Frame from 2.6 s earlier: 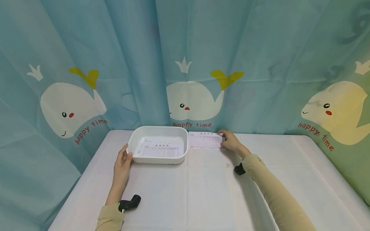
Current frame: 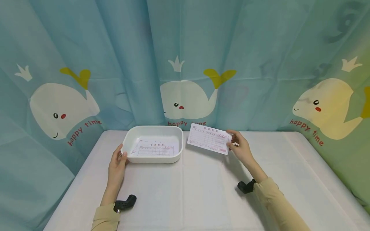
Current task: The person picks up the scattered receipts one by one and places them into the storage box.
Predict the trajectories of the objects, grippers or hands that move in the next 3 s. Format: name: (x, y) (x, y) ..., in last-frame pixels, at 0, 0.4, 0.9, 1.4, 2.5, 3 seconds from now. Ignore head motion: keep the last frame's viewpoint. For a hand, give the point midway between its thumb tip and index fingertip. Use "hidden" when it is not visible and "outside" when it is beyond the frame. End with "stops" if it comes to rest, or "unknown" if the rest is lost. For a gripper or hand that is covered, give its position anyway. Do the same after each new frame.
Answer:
white receipt with red print: (209, 139) (205, 137) (193, 136) (176, 137) (157, 140) (155, 144)
right hand: (227, 137) (224, 135) (212, 134) (196, 134) (173, 135) (171, 135)

